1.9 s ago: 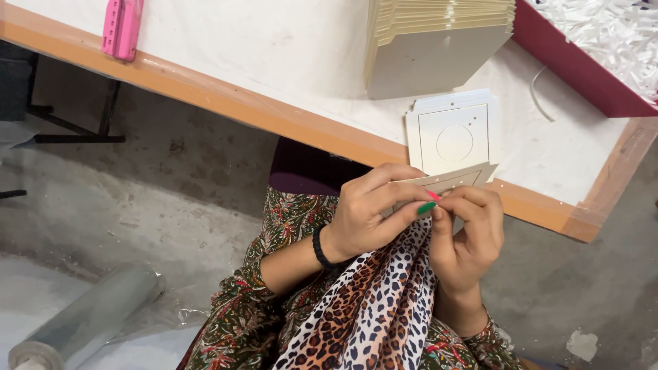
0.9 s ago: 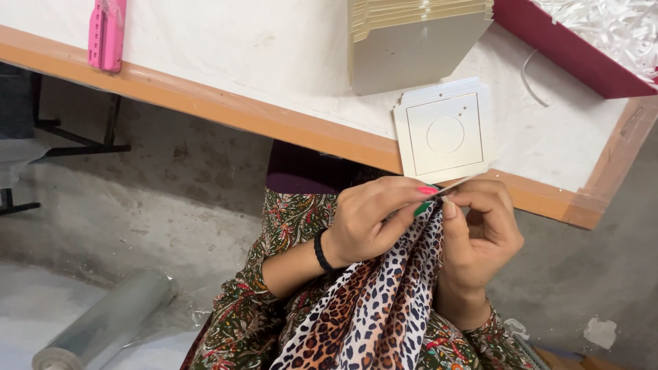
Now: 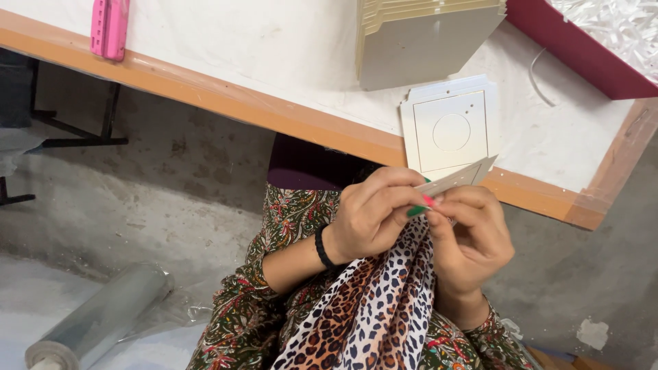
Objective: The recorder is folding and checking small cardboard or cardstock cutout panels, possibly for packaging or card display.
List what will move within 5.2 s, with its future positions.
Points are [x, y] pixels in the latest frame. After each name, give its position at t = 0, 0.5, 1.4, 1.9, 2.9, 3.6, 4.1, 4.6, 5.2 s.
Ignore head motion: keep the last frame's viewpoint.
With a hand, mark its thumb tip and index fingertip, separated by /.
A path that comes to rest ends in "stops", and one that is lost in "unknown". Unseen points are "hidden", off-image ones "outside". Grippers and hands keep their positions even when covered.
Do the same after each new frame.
cream cardstock panel: [452, 181] [469, 190] [449, 167] [407, 191] [417, 203] [440, 223] [405, 206] [411, 203] [473, 122]
left hand: [421, 203]/[421, 193] [428, 215]/[440, 205] [438, 253]/[450, 232] [436, 224]/[426, 208] [420, 221]/[407, 210] [425, 228]/[424, 212] [420, 228]/[412, 220] [423, 229]/[412, 220] [399, 205]/[395, 188]
right hand: [429, 208]/[439, 202] [464, 209]/[464, 213] [473, 227]/[473, 211] [453, 205]/[450, 195] [424, 210]/[425, 198] [438, 213]/[438, 204] [423, 234]/[436, 222] [424, 234]/[435, 225] [457, 47]/[469, 41]

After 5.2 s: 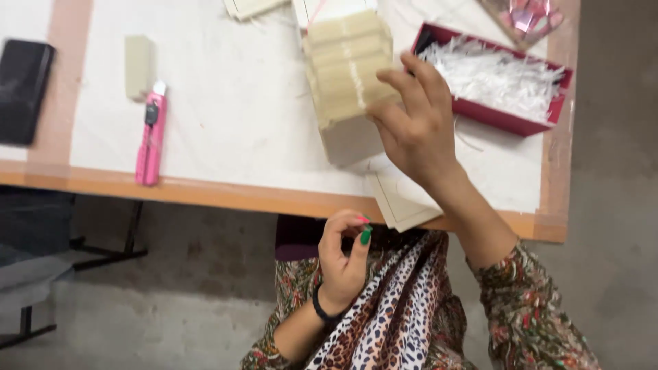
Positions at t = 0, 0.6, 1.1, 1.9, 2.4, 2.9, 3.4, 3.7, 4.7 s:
short white string: hidden hidden hidden [413, 228] [409, 248] [388, 240] [397, 240] [399, 241] [400, 266]
left hand: [368, 234]/[362, 222] [372, 228]/[368, 217] [373, 228]/[369, 217] [391, 237]/[386, 220] [384, 239]/[382, 236] [388, 248]/[381, 228] [388, 243]/[385, 232] [386, 239]/[386, 234] [392, 267]/[390, 255]
right hand: [373, 117]/[377, 112] [450, 82]/[455, 66] [453, 80]/[454, 75] [408, 228]/[405, 223] [394, 243]/[392, 238] [389, 245]/[388, 239] [391, 243]/[390, 236] [386, 245]/[386, 239] [404, 244]/[391, 248]

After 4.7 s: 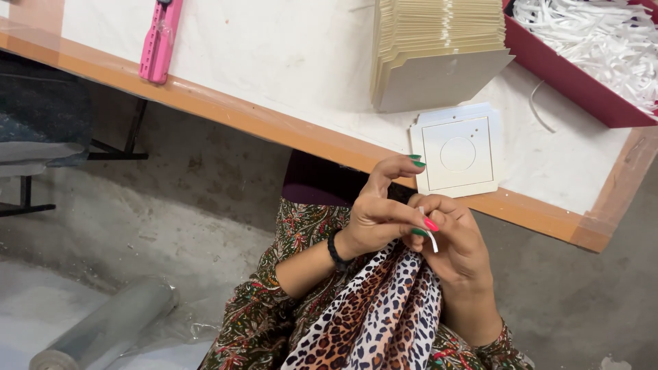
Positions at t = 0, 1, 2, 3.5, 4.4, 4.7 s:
cream cardstock panel: [458, 153] [458, 153] [458, 153] [484, 171] [528, 207] [534, 198]
short white string: [430, 235] [433, 220] hidden [504, 184] [518, 217] [502, 215]
left hand: [420, 234]/[423, 222] [435, 239]/[432, 223] [433, 201]/[438, 195] [450, 201]/[462, 154] [492, 222]/[513, 201] [495, 218]/[509, 202]
right hand: [440, 213]/[423, 215] [436, 212]/[437, 211] [431, 208]/[436, 199] [506, 191]/[509, 186] [519, 216]/[528, 213] [502, 215]/[512, 211]

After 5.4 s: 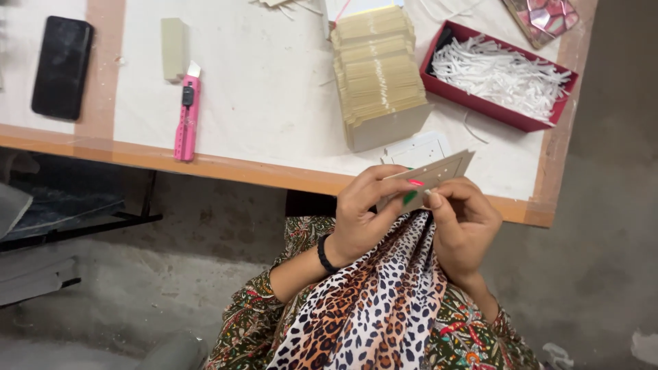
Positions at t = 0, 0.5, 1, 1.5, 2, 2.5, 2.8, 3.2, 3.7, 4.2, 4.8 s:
cream cardstock panel: [429, 178] [423, 194] [422, 169] [406, 150] [426, 153] [434, 165] [435, 172] [420, 178] [419, 178] [392, 168] [423, 161]
short white string: [428, 192] [435, 187] [432, 192] [429, 196] [425, 209] [424, 201] [423, 198] [422, 195] [420, 191] [418, 206] hidden
left hand: [404, 198]/[408, 183] [402, 203]/[410, 190] [410, 214]/[426, 205] [428, 215]/[423, 191] [420, 197]/[409, 189] [415, 193]/[407, 186] [419, 200]/[416, 188] [422, 202]/[416, 193] [409, 192]/[409, 185] [408, 201]/[399, 196] [407, 188]/[398, 181]
right hand: [434, 195]/[435, 192] [443, 187]/[439, 191] [447, 190]/[442, 189] [442, 201]/[437, 193] [425, 211]/[430, 199] [430, 204]/[440, 187] [436, 196]/[437, 192] [439, 201]/[437, 199] [438, 195]/[435, 191] [416, 218]/[420, 198] [463, 163]/[465, 162]

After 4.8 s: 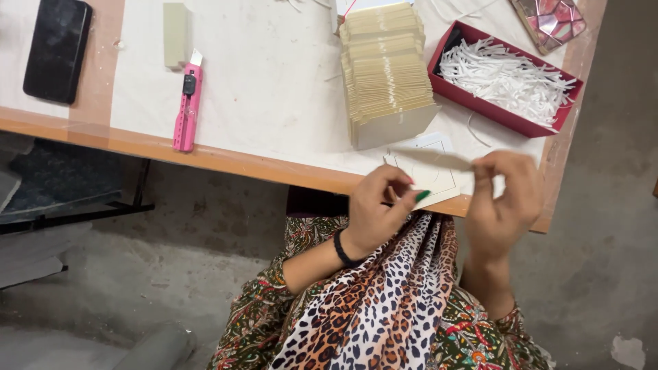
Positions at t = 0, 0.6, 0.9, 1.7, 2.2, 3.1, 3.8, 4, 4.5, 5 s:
cream cardstock panel: [434, 158] [403, 137] stops
short white string: hidden hidden hidden [477, 134] [442, 184] hidden [412, 208] [424, 195] [424, 203] [424, 211]
left hand: [414, 189]/[404, 182] [376, 153]/[327, 114] [375, 153]/[327, 114] [405, 185]/[408, 181] [431, 211]/[444, 216] [438, 220]/[445, 219] [422, 195]/[416, 139] [417, 194]/[415, 147] [423, 201]/[431, 190] [423, 207]/[424, 201]
right hand: [470, 165]/[473, 164] [405, 136]/[396, 112] [472, 91]/[477, 78] [479, 141]/[473, 146] [446, 199]/[444, 205] [439, 197]/[436, 196] [416, 202]/[417, 188] [419, 199]/[422, 191] [422, 200]/[424, 188] [418, 213]/[419, 199]

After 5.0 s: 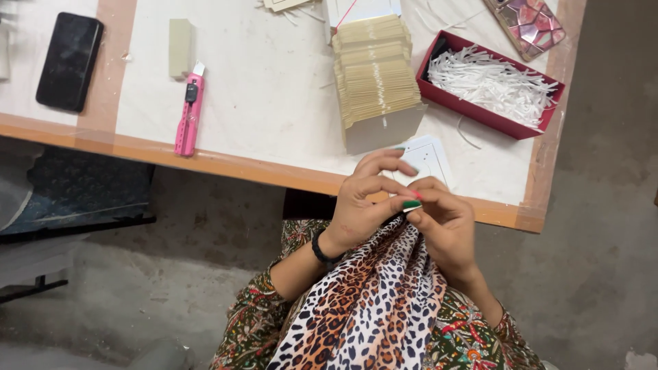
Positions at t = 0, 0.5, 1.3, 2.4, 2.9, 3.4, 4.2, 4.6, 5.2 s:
cream cardstock panel: [419, 168] [410, 180] [433, 195] [442, 192] [430, 193] [419, 163] [437, 180] [431, 192] [411, 172]
short white string: [412, 209] [418, 184] [441, 194] [442, 194] [439, 190] [444, 202] [433, 210] [426, 206] [430, 215]
left hand: [411, 205]/[412, 199] [404, 209]/[391, 161] [408, 191]/[418, 179] [411, 200]/[418, 185] [413, 203]/[418, 190] [423, 234]/[433, 221] [422, 204]/[414, 194] [414, 205]/[415, 198] [422, 211]/[413, 205]
right hand: [408, 211]/[408, 198] [426, 187]/[429, 183] [447, 198]/[452, 195] [449, 195]/[450, 200] [445, 191]/[446, 196] [452, 209]/[449, 203] [435, 216]/[432, 209] [437, 210]/[436, 208] [425, 221]/[434, 209]

